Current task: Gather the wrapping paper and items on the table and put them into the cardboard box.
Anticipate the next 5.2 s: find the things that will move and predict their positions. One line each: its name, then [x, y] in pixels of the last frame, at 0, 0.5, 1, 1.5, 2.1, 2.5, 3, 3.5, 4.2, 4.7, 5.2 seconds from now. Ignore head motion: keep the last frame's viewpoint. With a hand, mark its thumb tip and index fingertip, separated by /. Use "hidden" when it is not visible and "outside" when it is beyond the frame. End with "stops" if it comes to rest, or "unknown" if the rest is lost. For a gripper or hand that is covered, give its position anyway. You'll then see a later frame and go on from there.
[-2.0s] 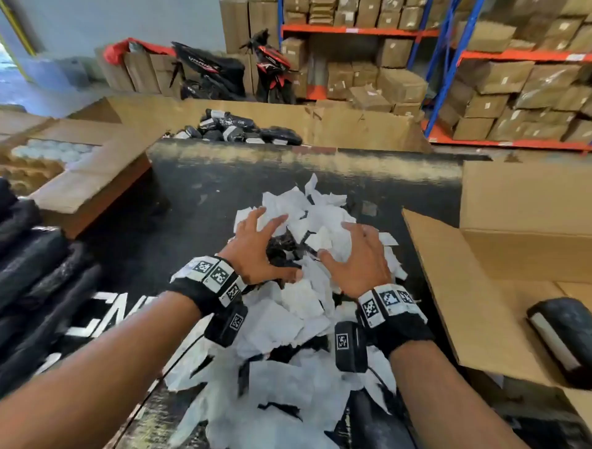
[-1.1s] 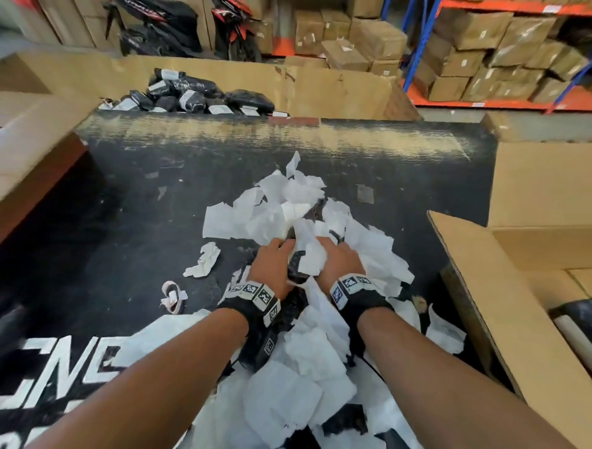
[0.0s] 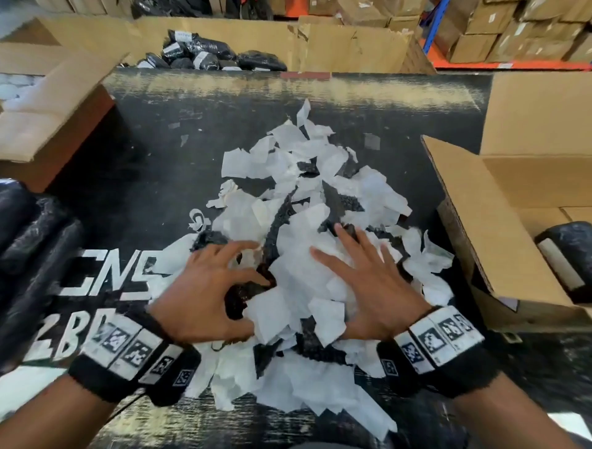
bunch of white paper and black bubble wrap scraps: [298, 273] [305, 265] [305, 268] [306, 270] [303, 257] [301, 212] [288, 168] [283, 172] [380, 49] outside outside
left hand: [256, 327]/[273, 282] [306, 311]/[297, 224] [304, 320]/[305, 239] [310, 292]/[305, 253] [297, 271]/[297, 249] [297, 233]/[295, 199] [293, 196]/[291, 155] [298, 235]/[292, 162] [403, 118]/outside outside outside
right hand: [324, 337]/[316, 244] [310, 312]/[320, 216] [314, 319]/[312, 234] [303, 299]/[313, 251] [304, 267]/[307, 246] [301, 235]/[312, 191] [294, 203]/[312, 136] [294, 243]/[325, 141] [395, 136]/outside outside outside

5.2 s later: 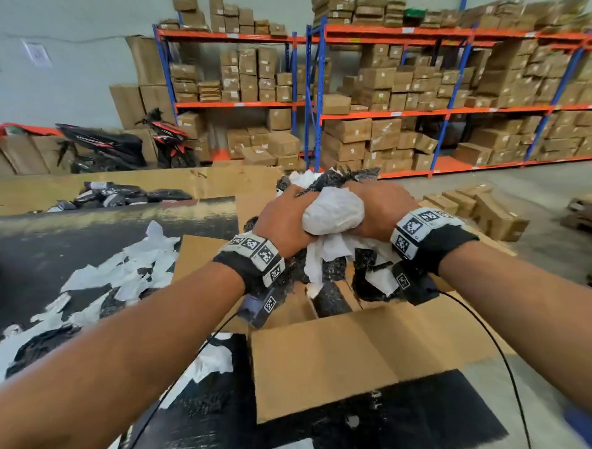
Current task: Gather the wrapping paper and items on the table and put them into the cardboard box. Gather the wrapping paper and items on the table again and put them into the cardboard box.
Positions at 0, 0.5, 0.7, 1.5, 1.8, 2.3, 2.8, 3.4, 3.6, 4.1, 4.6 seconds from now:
bunch of white paper and black bubble wrap scraps: [331, 220] [328, 281] [334, 285] [330, 305] [335, 286] stops
bunch of white wrapping paper scraps: [102, 292] [102, 292] [102, 292] [102, 292] [102, 292] [102, 292] [102, 292] [58, 355] [69, 353] [81, 338] [90, 316]
left hand: [327, 234]/[324, 202] [333, 279]/[322, 247] [336, 263]/[332, 233] [311, 303]/[303, 283] [319, 277]/[309, 257] [229, 262]/[224, 225] outside [74, 402]/[56, 380] [28, 366]/outside [80, 347]/[73, 329] [78, 325]/[77, 312]
right hand: [339, 226]/[348, 203] [362, 271]/[341, 233] [352, 262]/[335, 234] [365, 287]/[336, 253] [354, 273]/[340, 247] [256, 251]/[250, 219] outside/[86, 389] [99, 389]/[119, 366] [134, 345]/[155, 322] [127, 341]/[145, 321] [122, 308]/[158, 300]

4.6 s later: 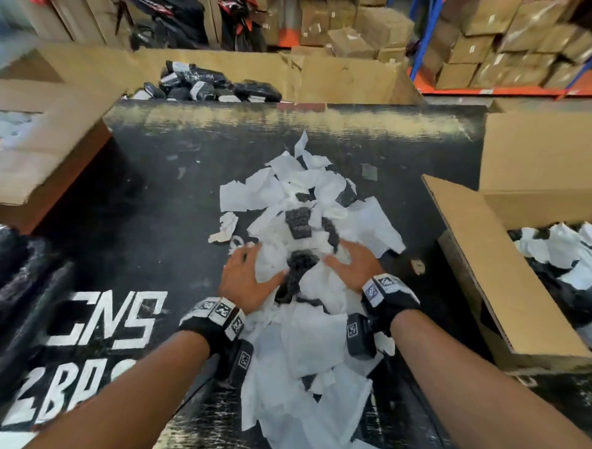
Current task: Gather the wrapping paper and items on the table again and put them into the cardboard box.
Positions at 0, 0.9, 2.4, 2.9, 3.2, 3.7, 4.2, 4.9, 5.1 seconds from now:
bunch of white wrapping paper scraps: [303, 264] [299, 240] [287, 265] [299, 317] [301, 327] [300, 322] [298, 315] [300, 322] [311, 330]
left hand: [285, 269]/[258, 244] [272, 181]/[253, 168] [288, 271]/[289, 246] [285, 385]/[284, 291] [278, 405]/[264, 286] [292, 417]/[282, 295] [308, 401]/[285, 297] [301, 377]/[278, 264] [289, 359]/[276, 242]
right hand: [320, 253]/[339, 243] [314, 175]/[337, 166] [289, 270]/[287, 239] [312, 387]/[308, 298] [343, 420]/[351, 293] [319, 373]/[334, 264] [273, 247]/[283, 236] [303, 354]/[307, 266] [354, 398]/[374, 280]

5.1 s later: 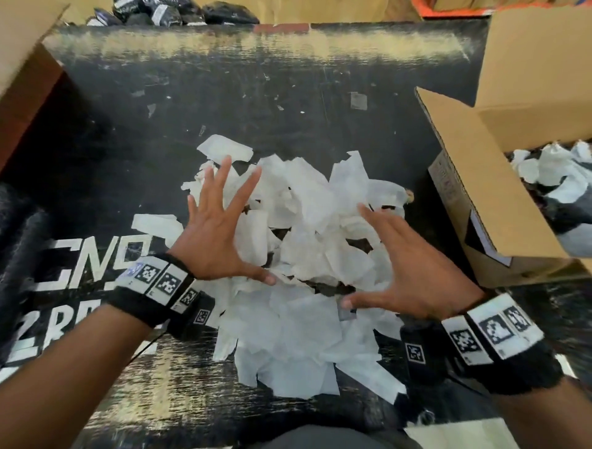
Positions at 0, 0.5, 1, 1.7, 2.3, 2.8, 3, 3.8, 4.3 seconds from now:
bunch of white wrapping paper scraps: [301, 259] [302, 255] [291, 253] [289, 253] [287, 224] [280, 166] [278, 134] outside outside
left hand: [279, 283]/[258, 169] [291, 319]/[297, 227] [284, 311]/[285, 222] [284, 265]/[286, 238] [281, 233]/[287, 207] [273, 172]/[280, 148] [284, 148]/[289, 116] unknown
right hand: [343, 309]/[362, 202] [319, 346]/[347, 232] [295, 313]/[283, 210] [288, 265]/[288, 229] [283, 233]/[281, 210] [282, 184]/[271, 140] [303, 159]/[286, 92] outside outside

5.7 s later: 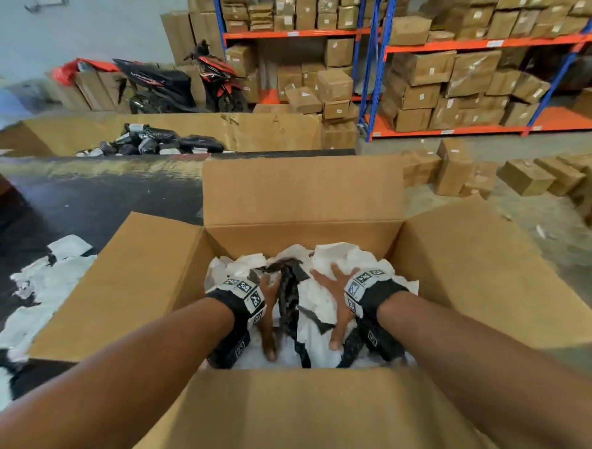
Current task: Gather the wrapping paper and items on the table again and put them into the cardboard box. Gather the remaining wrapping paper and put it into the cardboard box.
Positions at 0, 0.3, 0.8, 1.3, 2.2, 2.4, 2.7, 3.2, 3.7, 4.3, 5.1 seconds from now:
bunch of white wrapping paper scraps: [307, 305] [305, 306] [277, 289] stops
small pile of white wrapping paper scraps: [44, 292] [44, 292] [44, 292] [44, 292] [62, 343] [68, 330] [75, 325] [90, 323] [94, 314] [105, 328] [71, 354]
left hand: [274, 351]/[286, 269] [267, 339]/[281, 258] [260, 323]/[281, 231] [101, 337]/[123, 246] outside outside/[27, 398] outside/[2, 374] outside [6, 311]/[20, 285] [49, 290]/[70, 266] [2, 334]/[66, 273]
right hand: [332, 342]/[311, 261] [340, 331]/[318, 256] [308, 301]/[307, 227] [180, 320]/[197, 243] outside/[77, 404] outside/[27, 399] outside/[25, 390] [31, 362]/[64, 327] [37, 337]/[63, 313] [64, 303]/[99, 279] [24, 334]/[74, 271]

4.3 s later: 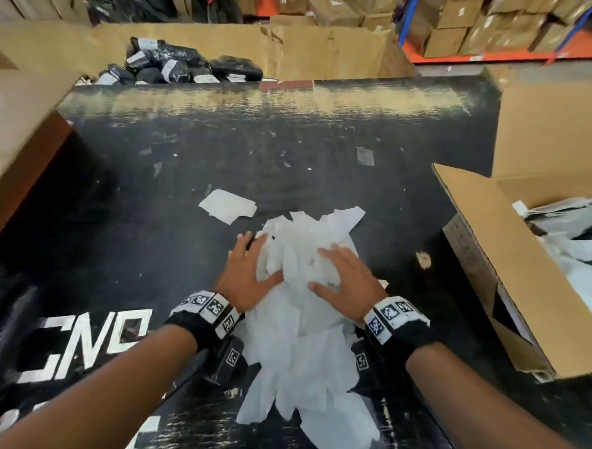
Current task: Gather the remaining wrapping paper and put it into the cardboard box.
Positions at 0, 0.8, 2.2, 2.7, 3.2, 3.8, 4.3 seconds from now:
small pile of white wrapping paper scraps: [301, 301] [287, 334] [303, 361] [307, 355] [307, 355] [302, 360] [304, 365]
left hand: [285, 269]/[262, 236] [259, 328]/[272, 245] outside/[283, 354] [285, 431]/[251, 321] outside/[292, 337] outside/[268, 330] [312, 442]/[267, 322]
right hand: [310, 284]/[323, 249] [294, 326]/[289, 242] outside/[309, 361] outside/[351, 360] [336, 327]/[357, 262] [270, 297]/[265, 262] [264, 314]/[246, 297]

